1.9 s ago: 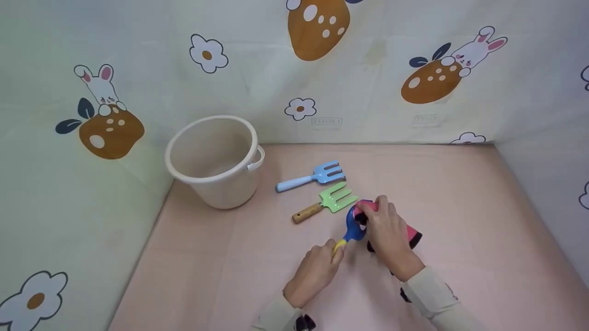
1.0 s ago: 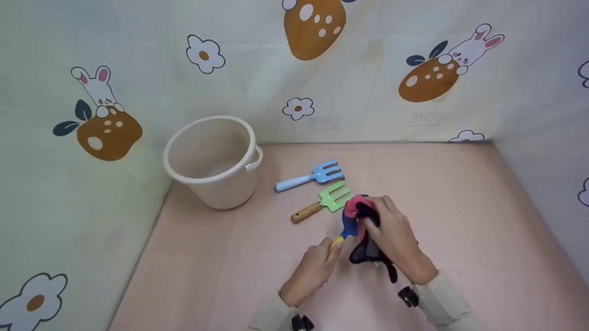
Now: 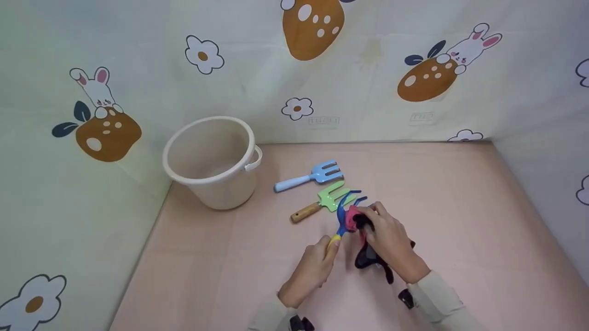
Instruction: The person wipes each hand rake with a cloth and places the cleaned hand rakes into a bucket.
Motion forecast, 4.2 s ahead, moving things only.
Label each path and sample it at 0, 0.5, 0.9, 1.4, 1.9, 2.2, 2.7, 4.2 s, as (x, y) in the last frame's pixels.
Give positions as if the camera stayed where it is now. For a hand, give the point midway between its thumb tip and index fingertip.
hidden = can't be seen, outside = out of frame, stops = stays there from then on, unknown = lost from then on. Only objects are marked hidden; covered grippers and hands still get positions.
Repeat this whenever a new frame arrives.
pink cloth with black trim: (366, 236) (366, 230) (368, 227) (371, 223) (354, 235) (359, 241) (368, 236) (366, 237)
right hand: (357, 220) (365, 214) (371, 209) (369, 204) (342, 220) (347, 228) (359, 222) (366, 209)

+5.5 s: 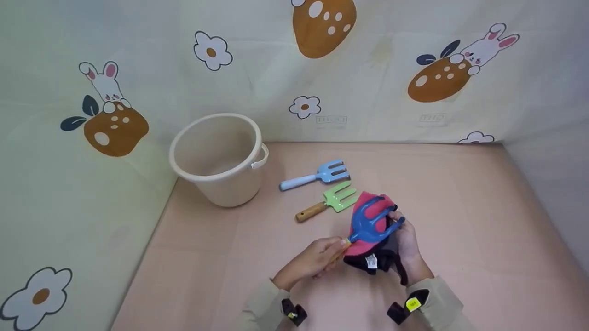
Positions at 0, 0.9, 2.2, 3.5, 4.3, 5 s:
dark blue hand rake with yellow handle: (349, 241) (337, 245) (247, 177) (207, 165) (208, 168) (239, 157)
pink cloth with black trim: (374, 241) (388, 232) (393, 254) stops
left hand: (341, 252) (329, 258) (239, 191) (205, 158) (209, 164) (240, 170)
right hand: (379, 215) (383, 211) (385, 227) (383, 229) stops

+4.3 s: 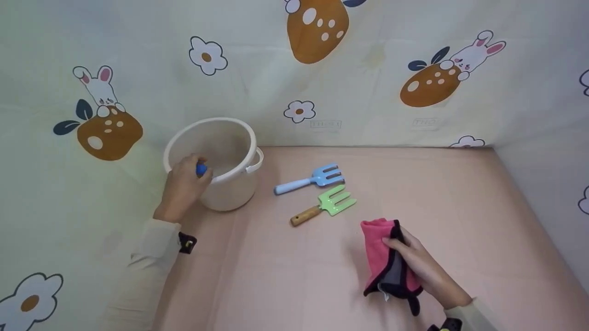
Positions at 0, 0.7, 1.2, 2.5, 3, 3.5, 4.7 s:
dark blue hand rake with yellow handle: (202, 172) (234, 161) (229, 166) stops
green hand rake with wooden handle: (322, 207) (322, 207) (322, 207) (320, 207) (320, 205) (325, 201) (341, 222)
pink cloth with black trim: (388, 260) (385, 260) (387, 261) (387, 262) (387, 263) (389, 258) (364, 243)
left hand: (204, 168) (235, 174) (287, 195) (310, 214) (311, 211) (318, 209) (338, 235)
right hand: (378, 232) (375, 234) (378, 233) (378, 235) (379, 235) (380, 231) (356, 229)

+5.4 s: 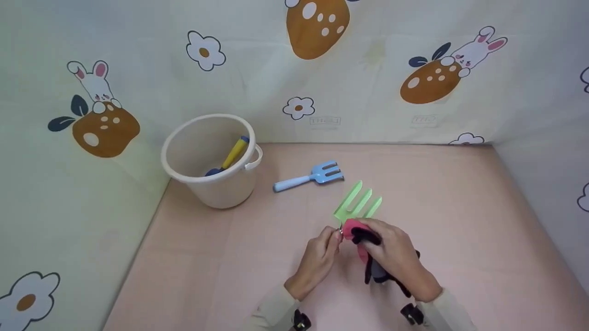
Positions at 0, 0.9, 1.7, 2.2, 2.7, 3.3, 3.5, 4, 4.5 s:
green hand rake with wooden handle: (341, 228) (336, 231) (329, 228) (333, 229) (334, 226) (334, 228) stops
pink cloth with black trim: (370, 248) (378, 234) (382, 228) (358, 245) (367, 244) (372, 242) (374, 239) (384, 231) (397, 222)
left hand: (338, 240) (333, 241) stops
right hand: (355, 232) (369, 220) (379, 213) (345, 232) (352, 231) (362, 227) (365, 224) (376, 215) (390, 204)

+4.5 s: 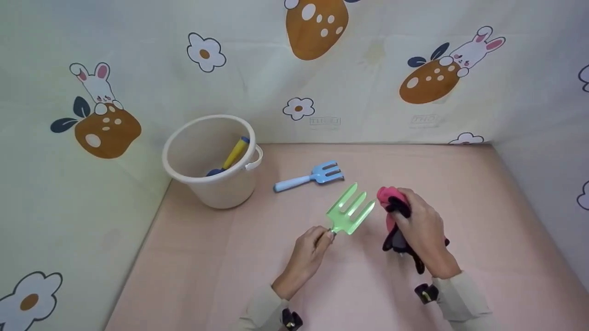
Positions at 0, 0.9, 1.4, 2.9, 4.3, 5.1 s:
pink cloth with black trim: (397, 221) (360, 247) (361, 241) (385, 221) (360, 243) (364, 234)
right hand: (390, 203) (347, 234) (347, 229) (381, 205) (344, 230) (353, 219)

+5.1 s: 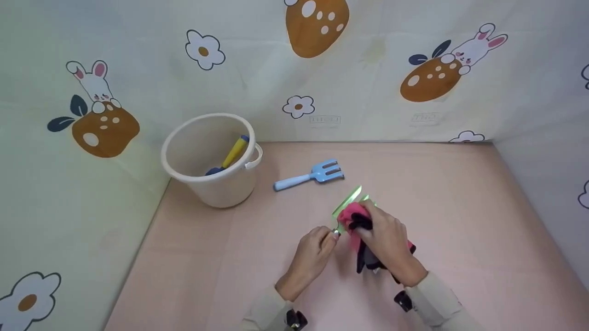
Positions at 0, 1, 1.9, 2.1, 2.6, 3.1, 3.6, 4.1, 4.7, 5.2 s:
green hand rake with wooden handle: (337, 231) (336, 237) (336, 235) (336, 235) (335, 235) (335, 236) (336, 236) (333, 238) stops
pink cloth with black trim: (364, 234) (389, 219) (368, 244) (366, 243) (362, 239) (357, 237) (357, 235) (356, 230) (374, 218) (375, 220)
right hand: (353, 218) (383, 203) (351, 234) (348, 232) (347, 227) (341, 223) (340, 219) (344, 212) (367, 201) (368, 203)

